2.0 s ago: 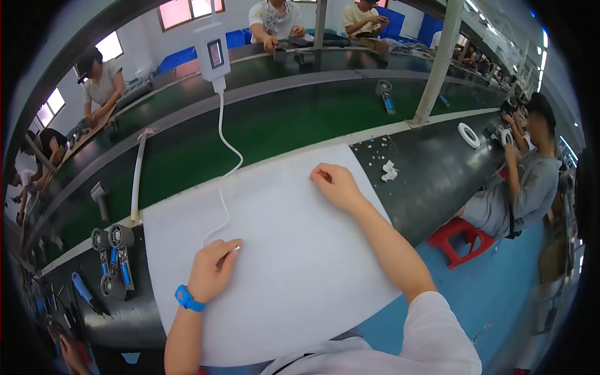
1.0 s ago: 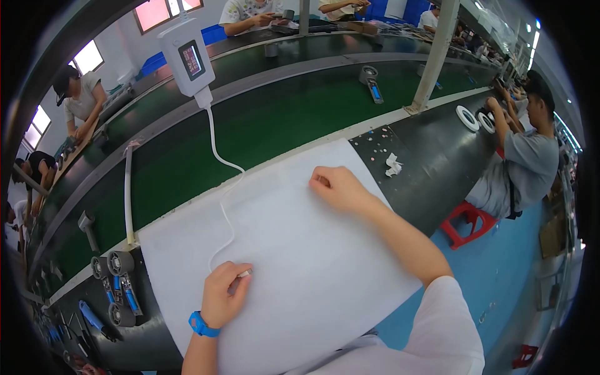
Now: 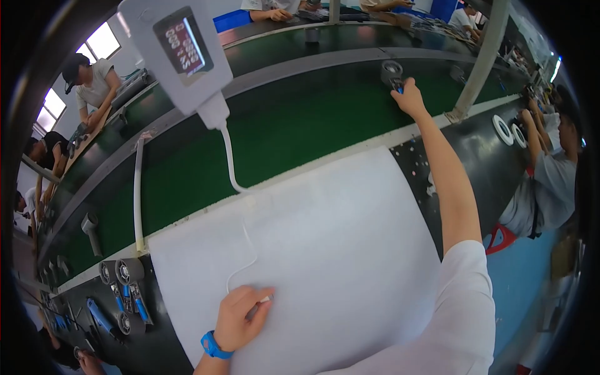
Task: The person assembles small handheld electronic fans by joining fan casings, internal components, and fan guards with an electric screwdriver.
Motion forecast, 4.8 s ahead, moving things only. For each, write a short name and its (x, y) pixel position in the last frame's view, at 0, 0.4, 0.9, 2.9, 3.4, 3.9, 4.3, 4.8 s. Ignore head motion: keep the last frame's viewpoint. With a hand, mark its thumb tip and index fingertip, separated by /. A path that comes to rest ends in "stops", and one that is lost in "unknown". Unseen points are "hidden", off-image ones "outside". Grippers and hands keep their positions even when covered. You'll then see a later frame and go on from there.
white USB charging cable: (245, 220) (244, 220) (242, 218) (240, 221) (240, 218) (237, 229) (235, 226) (228, 228)
gray handheld fan with blue battery: (395, 80) (401, 147) (328, 252) (438, 308) outside (258, 302) (255, 304) (260, 299)
left hand: (265, 303)/(271, 295) (266, 301)/(271, 293) (264, 299)/(268, 290) (262, 291)/(262, 285) (265, 289)/(265, 282) (263, 296)/(261, 290) stops
right hand: (393, 92)/(405, 83) (373, 138)/(383, 128) (332, 212)/(327, 203) (539, 303)/(514, 254) unknown

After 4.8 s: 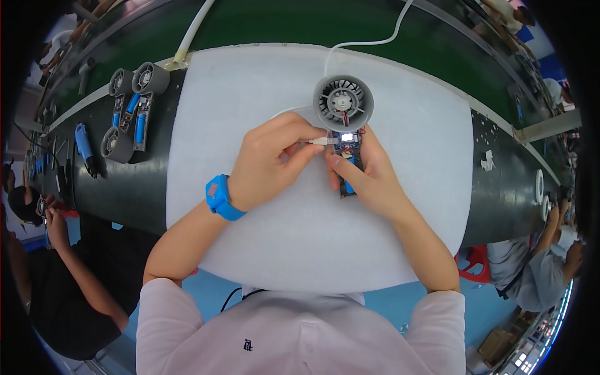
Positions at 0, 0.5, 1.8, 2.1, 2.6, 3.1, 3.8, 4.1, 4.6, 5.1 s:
white USB charging cable: (329, 54) (335, 55) (343, 50) (386, 49) (323, 52) (331, 55) (345, 39) (346, 41) (343, 41) (340, 40)
gray handheld fan with blue battery: (345, 131) (344, 130) (184, 14) (150, 16) stops
gray handheld fan with blue battery: hidden (514, 87) (514, 87) (514, 87) (514, 87) (498, 84) (480, 79) (413, 104) (403, 106) (453, 104)
left hand: (313, 148)/(320, 137) (318, 150)/(323, 140) (306, 142)/(309, 132) (303, 137)/(310, 128) (302, 135)/(304, 130) (302, 129)/(309, 122) (317, 116)/(318, 113) (317, 120)/(318, 116) (313, 120)/(316, 113) (309, 119)/(311, 113)
right hand: (332, 159)/(330, 127) (334, 152)/(329, 125) (171, 31)/(190, 21) (172, 75)/(176, 50) (501, 80)/(506, 80) (491, 86)/(498, 93) (469, 87)/(461, 77) (393, 114)/(397, 89) (385, 116)/(384, 107) (445, 126)/(421, 108)

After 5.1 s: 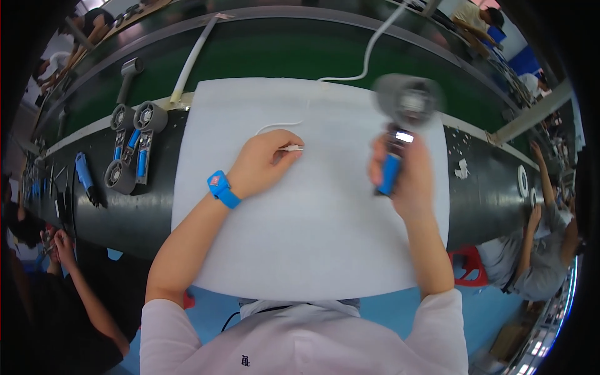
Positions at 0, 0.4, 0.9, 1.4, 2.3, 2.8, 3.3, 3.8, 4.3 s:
gray handheld fan with blue battery: (401, 131) (532, 248) (538, 284) (538, 321) (535, 295) (347, 119) (323, 138) (323, 141) (317, 140)
right hand: (410, 148)/(389, 135) (526, 335)/(555, 292) unknown

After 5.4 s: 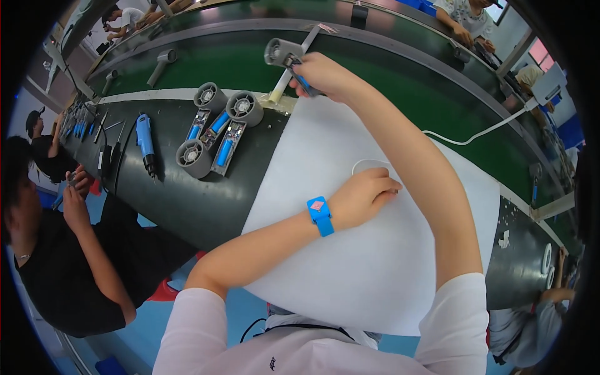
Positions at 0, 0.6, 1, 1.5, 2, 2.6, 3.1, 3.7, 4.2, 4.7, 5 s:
gray handheld fan with blue battery: (292, 65) (254, 56) stops
gray handheld fan with blue battery: (535, 181) (535, 181) (535, 181) (526, 172) (517, 173) (435, 209) (433, 210) (554, 299) hidden hidden hidden
left hand: (388, 195)/(395, 191) (387, 201)/(396, 196) (381, 199)/(389, 195) (375, 200)/(385, 196) (379, 201)/(388, 197) (385, 201)/(391, 197) stops
right hand: (292, 70)/(290, 78) (297, 122)/(292, 108) (512, 184)/(504, 177) (519, 177)/(529, 181) (516, 178)/(511, 177) (420, 214)/(418, 198) (416, 219)/(418, 199) unknown

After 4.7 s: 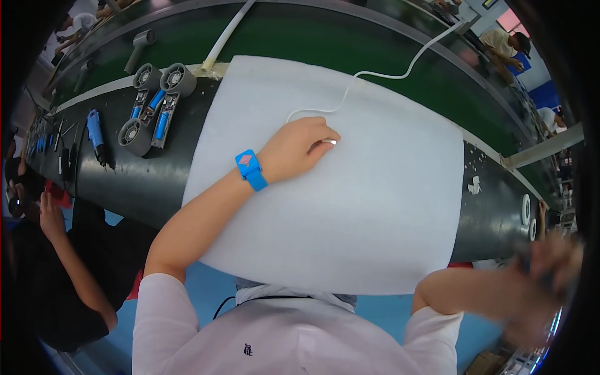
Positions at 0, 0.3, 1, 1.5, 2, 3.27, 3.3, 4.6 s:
white USB charging cable: (357, 74) (352, 74) (359, 72) (357, 78) (351, 73) (380, 81) (384, 82) (372, 85)
gray handheld fan with blue battery: (548, 272) (556, 272) (539, 295) (525, 325) (427, 129) (374, 130) (381, 131) (200, 14)
left hand: (329, 144)/(335, 141) (328, 146)/(335, 142) (330, 143)/(335, 137) (332, 145)/(335, 139) (326, 143)/(328, 136) (323, 145)/(336, 134) (323, 145)/(337, 135) (315, 164)/(323, 156)
right hand: (534, 316)/(546, 282) (548, 278)/(556, 276) (533, 315)/(542, 268) (536, 328)/(537, 291) (428, 159)/(416, 141) (381, 141)/(352, 140) (386, 141)/(357, 139) (190, 94)/(199, 79)

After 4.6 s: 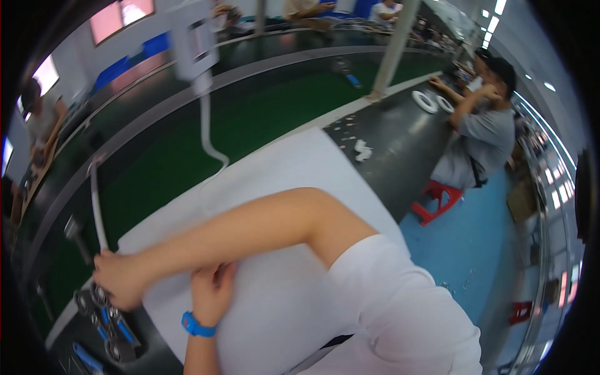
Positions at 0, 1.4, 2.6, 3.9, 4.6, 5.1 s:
white USB charging cable: (217, 175) (212, 179) (203, 190) (206, 187) (207, 184) (202, 190)
gray handheld fan with blue battery: (347, 73) (318, 85) (294, 176) (296, 188) (512, 242) (473, 280)
left hand: (235, 272)/(234, 262) (230, 270)/(233, 263) (233, 266)/(236, 258) (235, 264)/(238, 256) stops
right hand: (120, 297)/(114, 279) (305, 100)/(314, 91) (281, 173)/(277, 163) (294, 152)/(281, 161) (533, 259)/(521, 202) (512, 301)/(477, 215)

